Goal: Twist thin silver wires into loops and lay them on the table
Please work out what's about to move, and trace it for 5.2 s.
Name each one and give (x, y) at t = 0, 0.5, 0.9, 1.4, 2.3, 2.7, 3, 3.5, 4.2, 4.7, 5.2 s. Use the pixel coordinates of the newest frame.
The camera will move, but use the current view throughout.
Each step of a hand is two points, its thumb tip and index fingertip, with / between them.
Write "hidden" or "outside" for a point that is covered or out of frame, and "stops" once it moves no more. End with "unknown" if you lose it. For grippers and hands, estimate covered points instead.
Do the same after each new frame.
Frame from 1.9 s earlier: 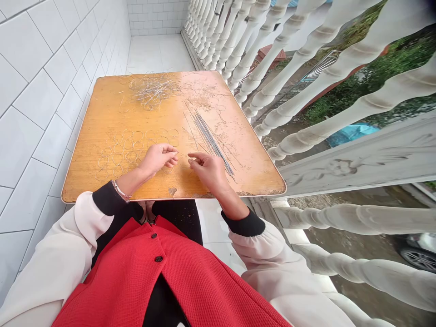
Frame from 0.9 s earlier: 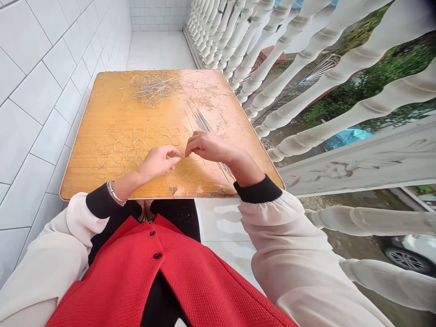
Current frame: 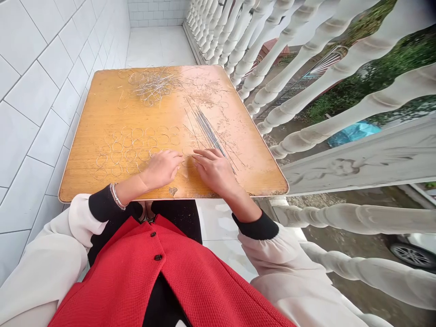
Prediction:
left hand: (177, 165)/(183, 164) (176, 173)/(180, 168) (180, 177)/(186, 166) (156, 162)/(165, 158) (163, 171)/(169, 171) (155, 168)/(165, 165) (152, 176)/(156, 165) (179, 194)/(178, 170) (123, 187)/(129, 185) (127, 151)/(132, 141) (121, 148)/(126, 135)
right hand: (196, 161)/(188, 158) (193, 168)/(179, 162) (196, 164)/(182, 157) (199, 165)/(186, 165) (194, 177)/(186, 176) (207, 160)/(196, 161) (196, 169)/(188, 161) (180, 182)/(174, 165) (199, 150)/(187, 143) (141, 158)/(138, 145) (142, 157)/(139, 144)

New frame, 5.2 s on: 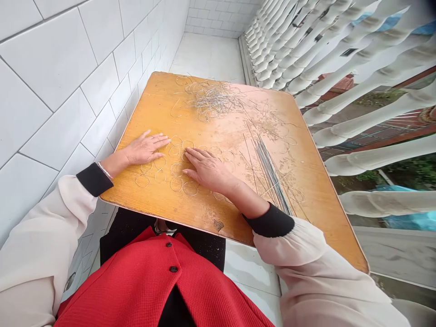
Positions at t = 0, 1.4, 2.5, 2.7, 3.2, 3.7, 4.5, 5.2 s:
tangled pile of silver wires: (214, 100) (214, 100) (214, 100) (214, 100) (215, 100) (225, 88) (219, 97) (219, 97)
left hand: (163, 154)/(170, 142) (160, 161)/(163, 149) (153, 146)/(159, 137) (151, 143)/(155, 137) (152, 150)/(156, 143) (151, 151)/(156, 145) (153, 153)/(156, 148) (152, 155)/(155, 149)
right hand: (183, 170)/(182, 155) (162, 173)/(160, 157) (199, 131)/(190, 128) (200, 113)/(193, 113) (188, 110)/(182, 112) (254, 44)/(246, 55) (217, 123)/(225, 127) (250, 113)/(244, 115)

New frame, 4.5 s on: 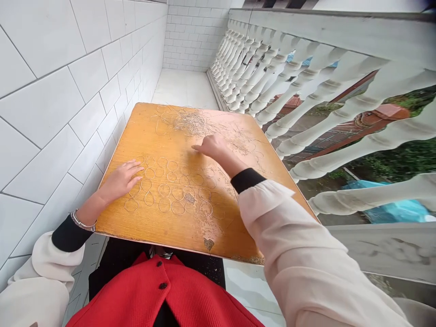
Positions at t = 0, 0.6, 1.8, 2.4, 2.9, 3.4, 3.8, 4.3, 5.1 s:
tangled pile of silver wires: (193, 123) (193, 123) (192, 123) (183, 128) (182, 122) (172, 139) stops
thin silver wire: hidden hidden hidden hidden (170, 105) (163, 148) (150, 228) (153, 248) (165, 245)
left hand: (141, 177)/(144, 170) (140, 179)/(143, 171) (180, 136)/(179, 116) (170, 122)/(170, 127) (166, 112)/(168, 108) unknown
right hand: (196, 145)/(204, 147) (221, 136)/(217, 137) (212, 85)/(209, 84) outside/(351, 9) (284, 78)/(283, 78) (253, 124)/(247, 134) (219, 208)/(216, 201) (168, 248)/(160, 246) (171, 239)/(165, 231)

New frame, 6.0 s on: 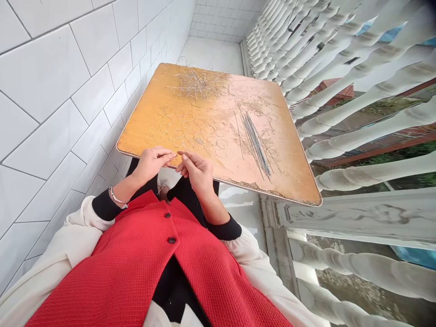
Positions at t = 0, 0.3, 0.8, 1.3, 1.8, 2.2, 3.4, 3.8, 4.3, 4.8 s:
thin silver wire: (176, 159) (175, 159) (176, 162) (179, 162) (179, 165) (177, 162) (182, 161) (173, 152) (174, 150) (185, 153)
left hand: (179, 156)/(177, 158) (178, 154)/(174, 160) (179, 156)/(177, 165) (179, 158)/(181, 165) (184, 162)/(184, 168) (176, 162)/(178, 167) (189, 162)/(183, 165) (177, 143)/(176, 148) (175, 142)/(176, 148) (177, 139)/(173, 148)
right hand: (180, 154)/(174, 154) (178, 153)/(173, 159) (180, 148)/(179, 150) (187, 150)/(180, 148) (186, 150)/(181, 154) (187, 153)/(181, 157) (187, 147)/(180, 149) (174, 166)/(168, 159) (178, 166)/(170, 158) (200, 150)/(189, 150)

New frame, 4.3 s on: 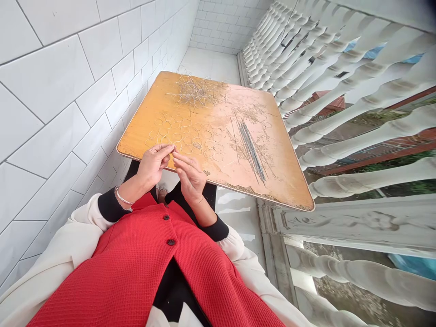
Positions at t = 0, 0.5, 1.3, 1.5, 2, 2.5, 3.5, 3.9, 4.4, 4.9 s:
thin silver wire: (173, 153) (183, 156) (174, 166) (174, 168) (173, 158) (172, 164) stops
left hand: (174, 146)/(175, 151) (176, 143)/(172, 151) (175, 167)/(169, 170) (171, 170)/(169, 172) (171, 157)/(169, 161) (172, 163)/(169, 168) (171, 165)/(169, 170) (170, 166)/(170, 168) (169, 167)/(169, 170) (170, 162)/(168, 164)
right hand: (177, 168)/(169, 160) (199, 154)/(187, 154) (180, 171)/(169, 168) (180, 175)/(170, 177) (179, 167)/(174, 163) (177, 168)/(170, 166) (179, 169)/(171, 164) (180, 168)/(173, 167) (178, 168)/(171, 168) (173, 170)/(170, 171)

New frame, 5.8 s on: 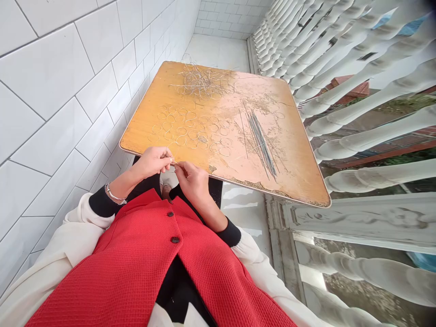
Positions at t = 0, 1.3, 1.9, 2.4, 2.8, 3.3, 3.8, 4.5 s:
thin silver wire: (173, 163) (170, 165) (178, 164) (180, 165) (181, 165) (186, 164) (187, 167) (182, 162)
left hand: (171, 161)/(172, 164) (170, 157)/(171, 160) (175, 169)/(176, 169) (175, 167)/(176, 172) (178, 169)/(179, 174) (183, 167)/(182, 174) (184, 165)/(180, 176) (181, 160)/(179, 164)
right hand: (177, 166)/(173, 169) (170, 168)/(171, 177) (180, 156)/(180, 163) (191, 149)/(182, 152) (196, 143)/(179, 156) (204, 140)/(190, 153) (211, 138)/(193, 153) (196, 153)/(185, 155)

